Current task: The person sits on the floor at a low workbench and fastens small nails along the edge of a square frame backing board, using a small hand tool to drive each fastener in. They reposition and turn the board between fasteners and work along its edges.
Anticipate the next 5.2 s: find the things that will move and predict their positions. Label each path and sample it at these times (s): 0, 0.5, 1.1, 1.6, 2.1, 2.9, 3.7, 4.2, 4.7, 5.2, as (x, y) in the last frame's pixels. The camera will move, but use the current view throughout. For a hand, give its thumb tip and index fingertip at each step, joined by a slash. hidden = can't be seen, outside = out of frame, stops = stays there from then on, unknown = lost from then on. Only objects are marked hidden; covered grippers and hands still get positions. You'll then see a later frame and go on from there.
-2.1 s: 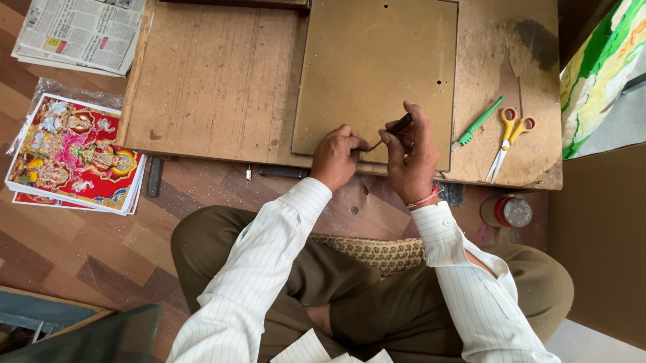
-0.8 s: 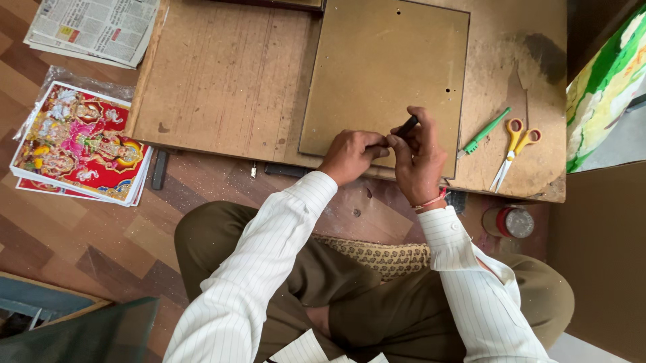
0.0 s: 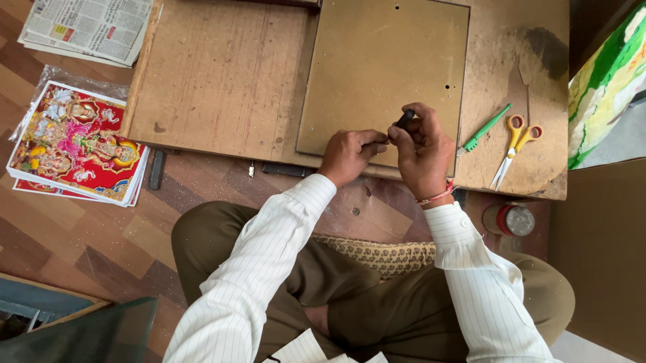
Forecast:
right hand: (396, 129)/(405, 108) (397, 127)/(408, 104) (390, 126)/(408, 118) (394, 123)/(408, 115) (390, 124)/(408, 117) (390, 120)/(404, 112) (396, 123)/(395, 104) (393, 124)/(398, 108) (398, 122)/(397, 108) (395, 121)/(398, 95)

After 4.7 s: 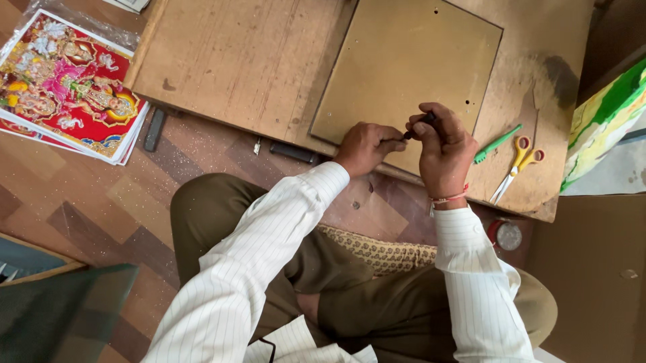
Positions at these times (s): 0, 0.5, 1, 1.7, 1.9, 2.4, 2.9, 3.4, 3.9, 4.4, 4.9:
left hand: (404, 146)/(402, 141) (403, 144)/(403, 138) (406, 145)/(404, 138) (406, 147)/(403, 141) (407, 148)/(405, 139) (406, 147)/(404, 140) (406, 149)/(405, 141) (406, 147)/(404, 141) (405, 149)/(406, 139) (403, 140)/(405, 135) (387, 141)/(399, 132)
right hand: (422, 123)/(424, 109) (420, 122)/(430, 96) (421, 126)/(428, 108) (423, 126)/(428, 116) (413, 125)/(430, 124) (421, 127)/(425, 114) (416, 128)/(425, 122) (419, 133)/(434, 112) (414, 126)/(430, 125) (412, 125)/(434, 129) (412, 126)/(433, 122)

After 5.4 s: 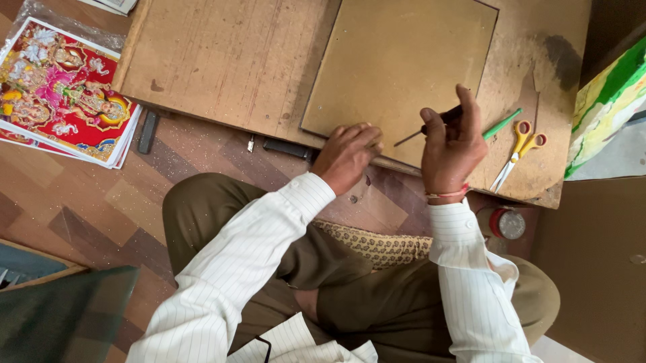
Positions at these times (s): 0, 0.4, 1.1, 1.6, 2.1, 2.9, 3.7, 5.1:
black-handled screwdriver: (429, 126) (412, 126) (410, 123) (412, 126) (411, 123) (409, 114) (426, 162) (402, 184)
left hand: (371, 153)/(378, 152) (382, 137)/(386, 126) (394, 136)/(397, 129) (392, 138)/(397, 130) (393, 137)/(397, 128) (397, 138)/(387, 128) (379, 141)/(370, 137) (374, 167)/(369, 164)
right hand: (428, 113)/(458, 88) (414, 123)/(430, 90) (412, 125)/(419, 100) (403, 121)/(420, 109) (406, 122)/(419, 106) (407, 123)/(420, 86) (422, 159)/(432, 141) (380, 178)/(378, 174)

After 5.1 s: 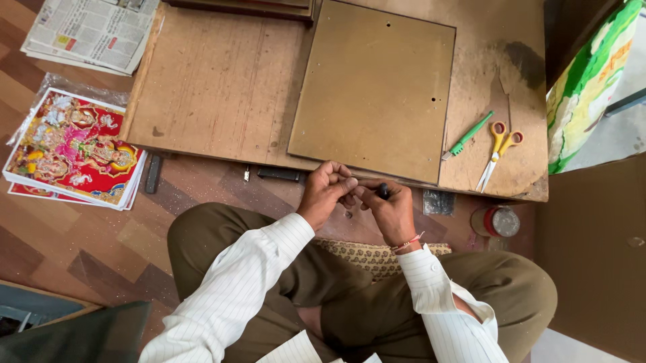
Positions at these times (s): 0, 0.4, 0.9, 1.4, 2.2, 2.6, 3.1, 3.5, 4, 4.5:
black-handled screwdriver: (382, 193) (390, 162) (383, 156) (387, 156) (385, 159) (385, 160) (385, 158) (386, 160) (474, 187) (415, 192)
left hand: (352, 179)/(348, 176) (352, 151)/(351, 148) (349, 147)/(348, 149) (354, 152)/(352, 151) (359, 155)/(359, 154) (360, 154)/(360, 153) (359, 154)/(361, 152) (357, 164)/(368, 161) (377, 165)/(383, 160) (383, 163)/(383, 165)
right hand: (359, 189)/(357, 185) (377, 164)/(376, 159) (370, 158)/(372, 151) (373, 157)/(375, 153) (372, 158)/(374, 152) (373, 159)/(374, 152) (372, 154)/(374, 148) (375, 153)/(377, 147) (455, 177)/(455, 184) (415, 200)/(417, 179)

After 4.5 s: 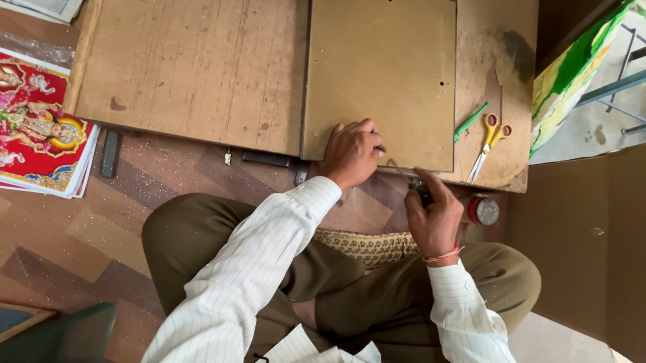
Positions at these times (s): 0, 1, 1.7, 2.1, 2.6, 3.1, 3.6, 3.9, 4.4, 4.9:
black-handled screwdriver: (416, 185) (405, 174) (392, 169) (399, 160) (404, 178) (396, 171) (391, 164) (393, 165) (399, 165) (398, 160)
right hand: (415, 192)/(418, 171) (405, 176)/(402, 168) (393, 180)/(392, 164) (401, 162)/(395, 157) (400, 182)/(400, 168) (395, 175)/(394, 167) (393, 169)/(392, 167) (398, 167)/(392, 167) (395, 168)/(397, 162) (404, 160)/(401, 164)

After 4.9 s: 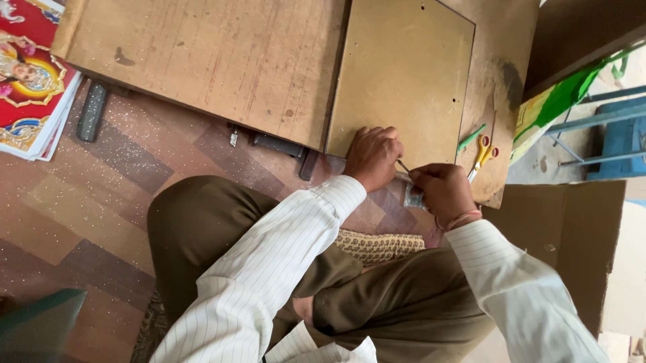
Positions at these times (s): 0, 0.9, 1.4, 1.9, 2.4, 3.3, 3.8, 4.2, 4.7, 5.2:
black-handled screwdriver: (410, 172) (409, 168) (422, 178) (420, 174) (417, 173) (412, 166) (415, 167) (412, 164) (422, 169) (418, 167)
right hand: (416, 173)/(412, 176) (423, 189)/(411, 167) (423, 172)/(414, 173) (426, 174)/(418, 175) (422, 186)/(416, 174) (419, 170)/(418, 168) (421, 181)/(417, 173) (431, 192)/(421, 176) (424, 170)/(419, 169) (425, 166)/(420, 165)

